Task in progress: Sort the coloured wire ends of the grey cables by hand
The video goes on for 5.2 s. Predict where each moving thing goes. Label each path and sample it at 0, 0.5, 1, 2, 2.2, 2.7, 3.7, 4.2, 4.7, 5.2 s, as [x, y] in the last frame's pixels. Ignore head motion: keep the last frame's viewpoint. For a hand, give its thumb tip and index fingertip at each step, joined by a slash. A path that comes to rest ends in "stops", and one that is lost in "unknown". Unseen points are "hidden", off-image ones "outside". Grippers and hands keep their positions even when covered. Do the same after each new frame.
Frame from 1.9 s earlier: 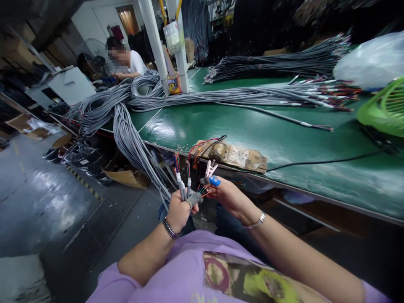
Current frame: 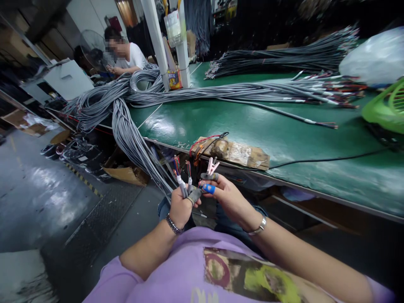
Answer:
bunch of grey cables with coloured wire ends: [185, 190] [184, 191] [191, 192] [193, 183] [194, 181] [189, 188] [191, 188] [197, 189] [198, 194] [180, 190]
left hand: [201, 189]/[199, 197] [199, 189]/[199, 195] [206, 195]/[202, 201] [211, 180]/[208, 190] [211, 179]/[210, 188] [207, 184]/[206, 192] [206, 184]/[206, 193] [213, 194]/[209, 200] [213, 200]/[210, 204] [200, 187]/[200, 195]
right hand: [204, 186]/[205, 180] [204, 192]/[204, 187] [200, 188]/[202, 191] unknown

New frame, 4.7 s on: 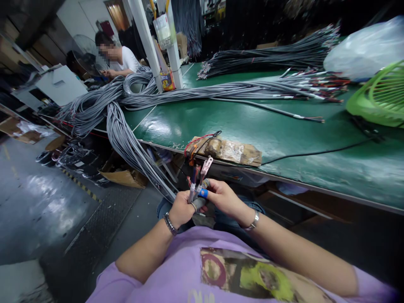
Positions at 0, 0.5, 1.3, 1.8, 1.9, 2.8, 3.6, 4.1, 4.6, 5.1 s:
bunch of grey cables with coloured wire ends: [193, 194] [176, 190] [186, 175] [186, 175] [185, 177] [188, 181] [194, 190] [195, 193] [179, 189] [180, 188]
left hand: [209, 198]/[205, 203] [195, 186]/[195, 194] [205, 177]/[202, 185] [207, 181]/[202, 187] [206, 182]/[202, 190] [204, 177]/[204, 185] [210, 194]/[207, 200] [212, 198]/[207, 201] [199, 188]/[200, 196] [197, 186]/[198, 194]
right hand: [198, 191]/[202, 193] [200, 191]/[205, 194] [211, 158]/[205, 167] [214, 156]/[207, 167] [216, 156]/[207, 167] unknown

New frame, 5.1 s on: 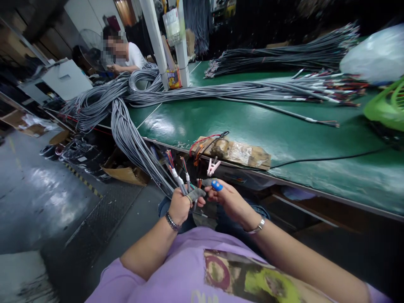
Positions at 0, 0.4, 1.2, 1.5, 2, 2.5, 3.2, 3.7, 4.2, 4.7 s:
bunch of grey cables with coloured wire ends: [184, 189] [190, 191] [184, 191] [183, 190] [186, 191] [183, 190] [189, 180] [194, 178] [186, 184] [189, 181]
left hand: [203, 187]/[203, 195] [208, 192]/[206, 201] [203, 189]/[202, 197] [201, 187]/[201, 194] [203, 189]/[202, 196] [202, 189]/[203, 195] [211, 181]/[210, 188] [215, 182]/[212, 188] [207, 182]/[207, 187] [210, 178]/[209, 185]
right hand: [211, 183]/[207, 186] [204, 189]/[207, 192] [200, 185]/[203, 189] [203, 186]/[207, 189] [200, 186]/[205, 191] [201, 185]/[207, 189] [220, 161]/[209, 171] [222, 157]/[210, 168] [216, 162]/[210, 169] unknown

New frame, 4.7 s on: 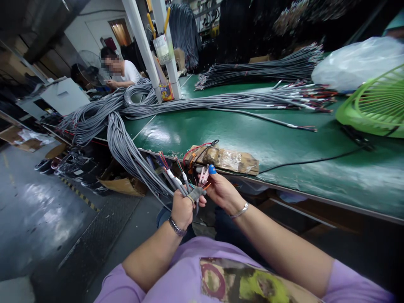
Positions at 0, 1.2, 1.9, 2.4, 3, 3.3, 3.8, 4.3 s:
left hand: [202, 186]/[202, 193] [203, 196]/[202, 202] [202, 191]/[203, 199] [207, 186]/[207, 195] [201, 191]/[202, 197] [202, 186]/[204, 192] [204, 188]/[203, 195] [193, 184]/[193, 195]

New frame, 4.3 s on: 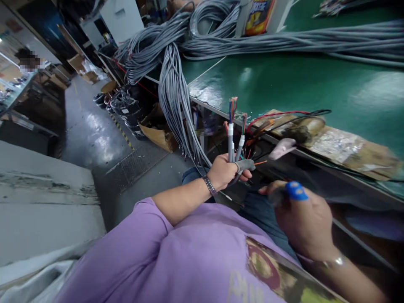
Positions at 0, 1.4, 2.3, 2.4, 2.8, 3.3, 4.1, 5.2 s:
bunch of grey cables with coloured wire ends: [234, 152] [236, 142] [234, 140] [233, 141] [227, 150] [219, 169] [225, 168] [237, 160]
left hand: [259, 155]/[251, 166] [253, 153]/[254, 157] [252, 151]/[253, 156] [252, 151]/[252, 156] [254, 153]/[249, 164] [247, 172]/[241, 178] [254, 174]/[251, 178] [274, 165]/[269, 170]
right hand: [291, 186]/[273, 196] [198, 248]/[206, 250] [194, 244]/[206, 250] [196, 245]/[204, 250] [204, 239]/[218, 244] [255, 179]/[250, 182] [268, 177]/[268, 182] [305, 148]/[279, 157]

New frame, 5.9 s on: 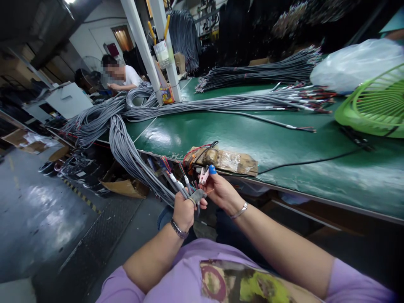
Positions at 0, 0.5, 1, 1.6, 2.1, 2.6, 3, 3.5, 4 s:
bunch of grey cables with coloured wire ends: [184, 192] [178, 194] [179, 192] [180, 195] [188, 209] [176, 220] [169, 217] [180, 204] [186, 206]
left hand: [203, 189]/[202, 194] [195, 188]/[196, 193] [195, 183]/[195, 189] [196, 188]/[197, 194] [203, 215]/[202, 208] unknown
right hand: [209, 165]/[203, 175] [207, 168]/[202, 174] [210, 167]/[199, 178] [214, 168]/[205, 177] [206, 204]/[202, 200] [204, 207]/[202, 202] [196, 220]/[200, 216] [202, 209]/[204, 207] [199, 206]/[202, 208]

